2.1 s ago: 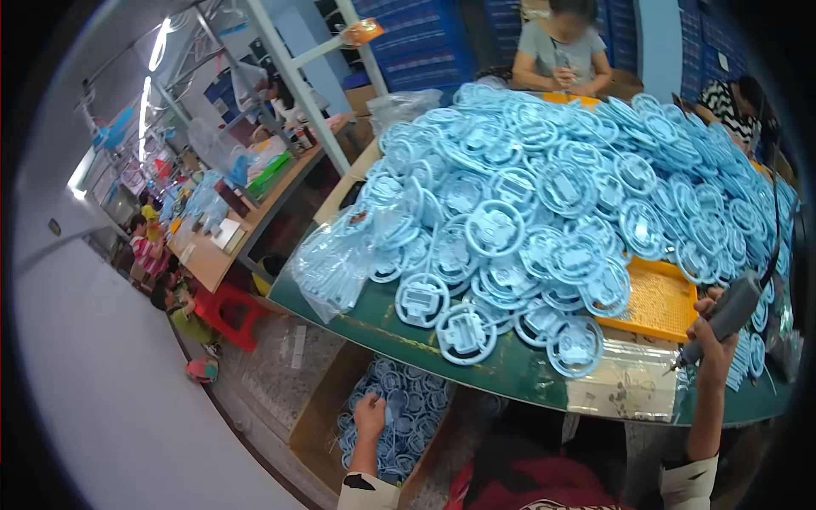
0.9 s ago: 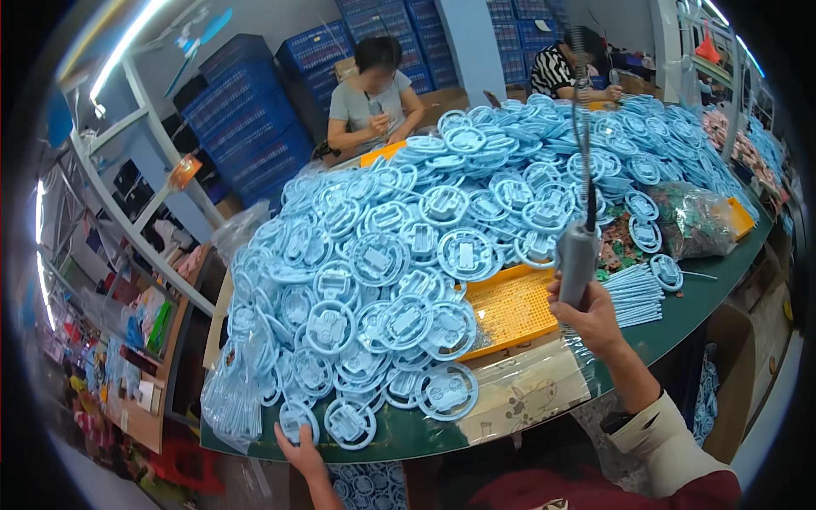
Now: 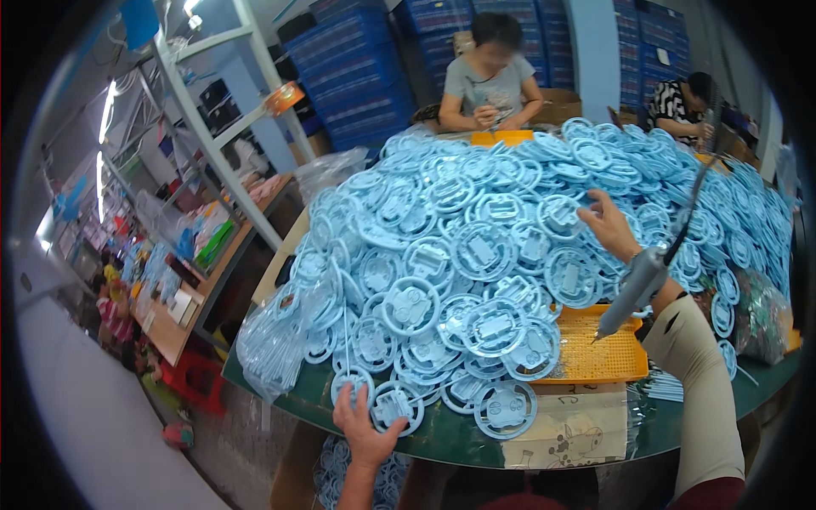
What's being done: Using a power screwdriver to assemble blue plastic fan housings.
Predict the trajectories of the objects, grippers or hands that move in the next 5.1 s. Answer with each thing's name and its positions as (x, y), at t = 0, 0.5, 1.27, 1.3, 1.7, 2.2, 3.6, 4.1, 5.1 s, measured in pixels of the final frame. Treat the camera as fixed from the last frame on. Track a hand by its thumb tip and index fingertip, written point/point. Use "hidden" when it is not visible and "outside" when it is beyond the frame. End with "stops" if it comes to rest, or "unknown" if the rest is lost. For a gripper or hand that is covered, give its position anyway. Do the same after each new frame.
blue fan housing with rod: (561, 215) (560, 213) (751, 350) (747, 356) (746, 357) (744, 346) (746, 376) stops
blue round fan housing: hidden hidden hidden hidden hidden hidden (621, 282) (733, 349) (729, 386)
left hand: (400, 420)/(365, 389) (414, 421)/(399, 395) (403, 406)/(385, 385) (402, 406)/(384, 385) (388, 406)/(371, 386) (397, 396)/(374, 374) (402, 401)/(389, 386) (382, 392)/(370, 381) (366, 412)/(356, 398)
right hand: (580, 211)/(591, 193) (555, 214)/(568, 196) (746, 355)/(743, 355) (748, 364)/(744, 365) (751, 364)/(746, 367) (751, 347)/(748, 348) (606, 304)/(622, 269) (724, 353)/(740, 344) (735, 385)/(749, 380)

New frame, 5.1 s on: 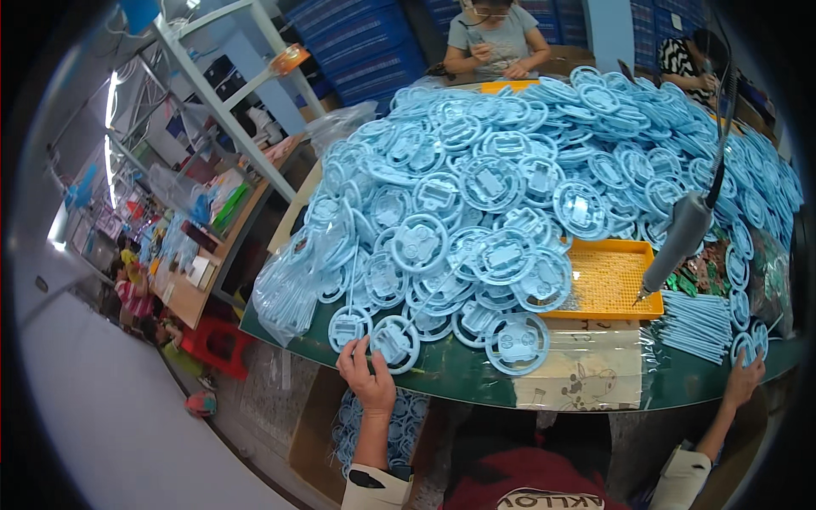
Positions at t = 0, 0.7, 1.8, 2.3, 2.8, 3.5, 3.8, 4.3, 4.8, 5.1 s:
blue fan housing with rod: (394, 343) (396, 342) (558, 388) (578, 373) (585, 371) (589, 374) (586, 384) (591, 380) stops
left hand: (376, 353)/(367, 339) (383, 356)/(369, 343) (520, 380)/(529, 364) (543, 364)/(550, 346) (550, 366)/(553, 358) (551, 370)/(558, 357) (553, 369)/(560, 359) (562, 365)/(567, 354) stops
right hand: (747, 350)/(762, 348) (414, 352)/(422, 332) (576, 401)/(572, 371) (591, 393)/(589, 377) (598, 397)/(600, 377) (604, 389)/(600, 380) (599, 400)/(593, 394) stops

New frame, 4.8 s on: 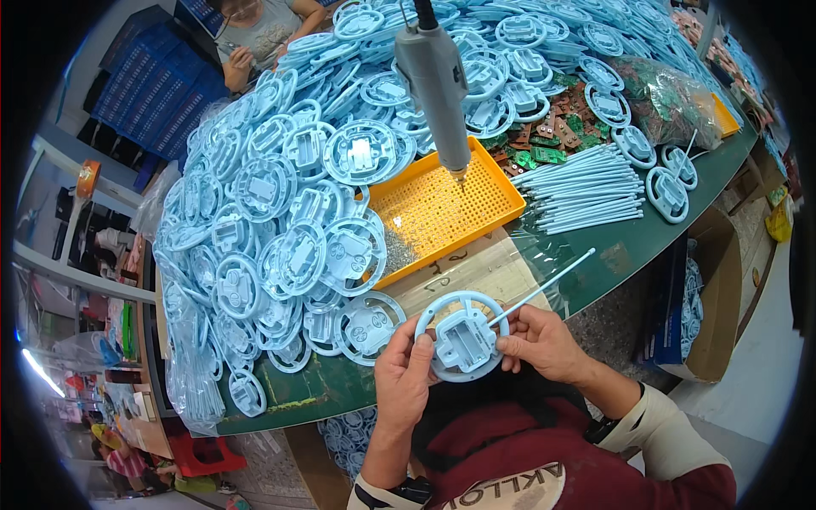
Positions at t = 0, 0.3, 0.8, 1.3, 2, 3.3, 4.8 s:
gray power screwdriver: (436, 96) (436, 96) (436, 96) (436, 96) (436, 96) (535, 173) (513, 226)
blue fan housing with rod: (462, 337) (464, 337) (471, 335) (464, 333) (463, 331) (467, 318) (465, 315)
left hand: (426, 336)/(429, 313) (428, 334)/(435, 313) (432, 332)/(440, 315) (429, 329)/(441, 312) (425, 324)/(439, 309) (499, 351)/(478, 298) (501, 340)/(511, 321)
right hand: (498, 340)/(492, 330) (500, 341)/(494, 330) (506, 337)/(501, 328) (500, 335)/(497, 320) (507, 329)/(502, 313) (504, 244)/(492, 201) (472, 267)/(461, 224)

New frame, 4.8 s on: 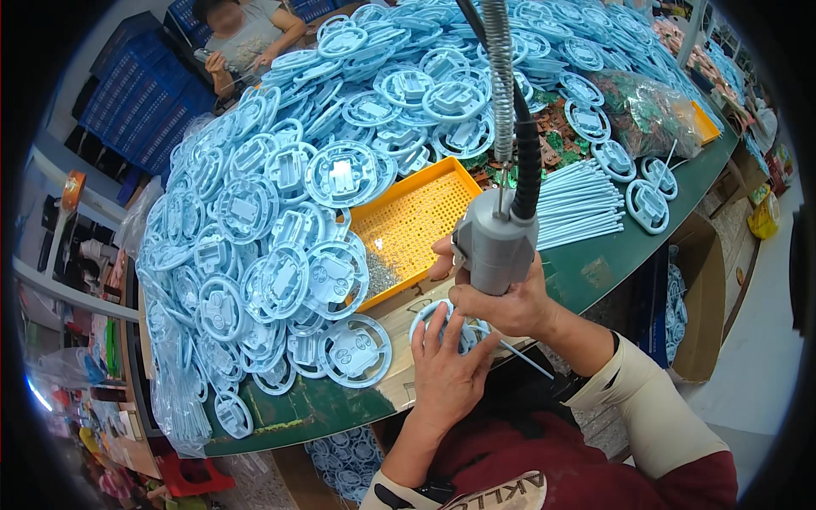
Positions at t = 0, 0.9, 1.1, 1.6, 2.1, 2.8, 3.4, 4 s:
gray power screwdriver: (495, 249) (458, 223) (477, 235) (520, 239) (523, 253) (522, 272) (575, 203) (602, 203)
blue fan housing with rod: (449, 335) (474, 362) (474, 362) (456, 339) (452, 338) (450, 338) (455, 341) (455, 345)
left hand: (485, 359)/(495, 340) (485, 275)/(396, 173) (493, 265)/(438, 155) (481, 365)/(469, 329) (485, 370)/(488, 347) (484, 369)/(491, 347) (486, 362)/(481, 339) (486, 300)/(483, 295)
right hand: (455, 291)/(444, 249) (441, 273)/(448, 196) (447, 286)/(454, 216) (464, 295)/(461, 245) (464, 309)/(465, 260) (464, 322)/(461, 300) (497, 257)/(488, 207) (534, 224)/(533, 177)

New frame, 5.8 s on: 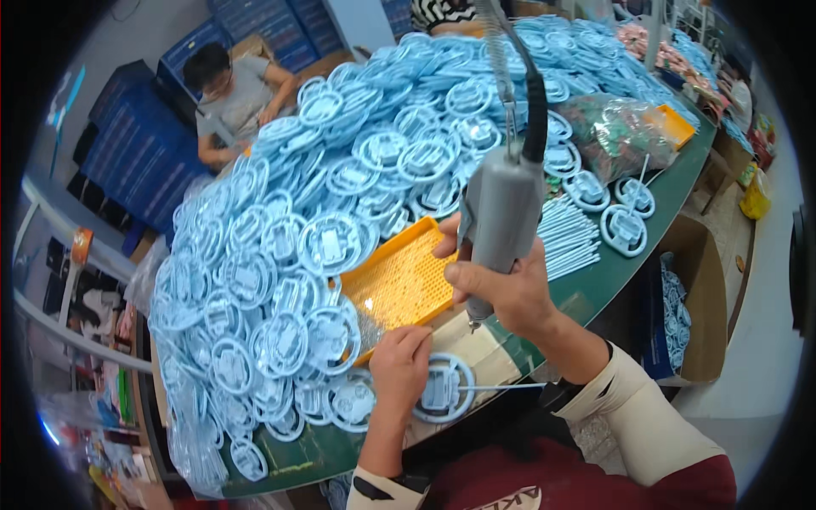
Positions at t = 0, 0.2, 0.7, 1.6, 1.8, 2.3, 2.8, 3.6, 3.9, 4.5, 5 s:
gray power screwdriver: (500, 227) (462, 265) (455, 302) (446, 351) (466, 307) (477, 267) (498, 247) (494, 241) (508, 238) (474, 262) (435, 283)
left hand: (429, 340)/(428, 335) (425, 350)/(424, 336) (460, 406)/(431, 368) (459, 406)/(432, 372) (458, 403)/(432, 368) (444, 367)/(436, 354) (438, 352)/(432, 347) (433, 358)/(430, 351) (432, 351)/(426, 350) (429, 353)/(427, 346) (454, 409)/(417, 377)
right hand: (448, 271)/(445, 222) (418, 322)/(414, 272) (414, 354)/(407, 317) (411, 380)/(410, 353) (422, 359)/(415, 328) (411, 323)/(403, 279) (442, 298)/(426, 248) (429, 295)/(419, 243) (431, 281)/(432, 233) (419, 321)/(413, 271) (394, 337)/(385, 295)

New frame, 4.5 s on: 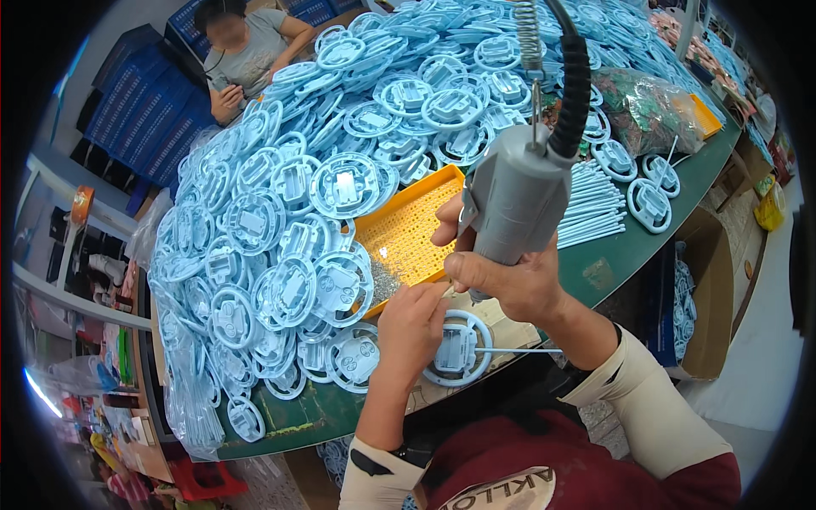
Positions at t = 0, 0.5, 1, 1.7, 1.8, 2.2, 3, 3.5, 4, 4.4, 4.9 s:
gray power screwdriver: (516, 201) (467, 224) (456, 230) (453, 233) (462, 223) (452, 226) (445, 239) (461, 215) (443, 226) (436, 228) (455, 220)
left hand: (445, 307)/(443, 300) (468, 371)/(432, 332) (469, 369)/(436, 332) (476, 357)/(447, 324) (477, 358)/(449, 323) (472, 357)/(447, 321) (473, 357)/(449, 321) (463, 345)/(438, 317) (476, 352)/(442, 313) stops
right hand: (450, 263)/(447, 206) (417, 283)/(410, 234) (411, 286)/(403, 247) (416, 294)/(411, 278) (411, 285)/(403, 263) (414, 277)/(402, 244) (414, 288)/(409, 264) (423, 268)/(419, 228) (412, 274)/(406, 247) (413, 277)/(406, 255) (420, 275)/(409, 245)

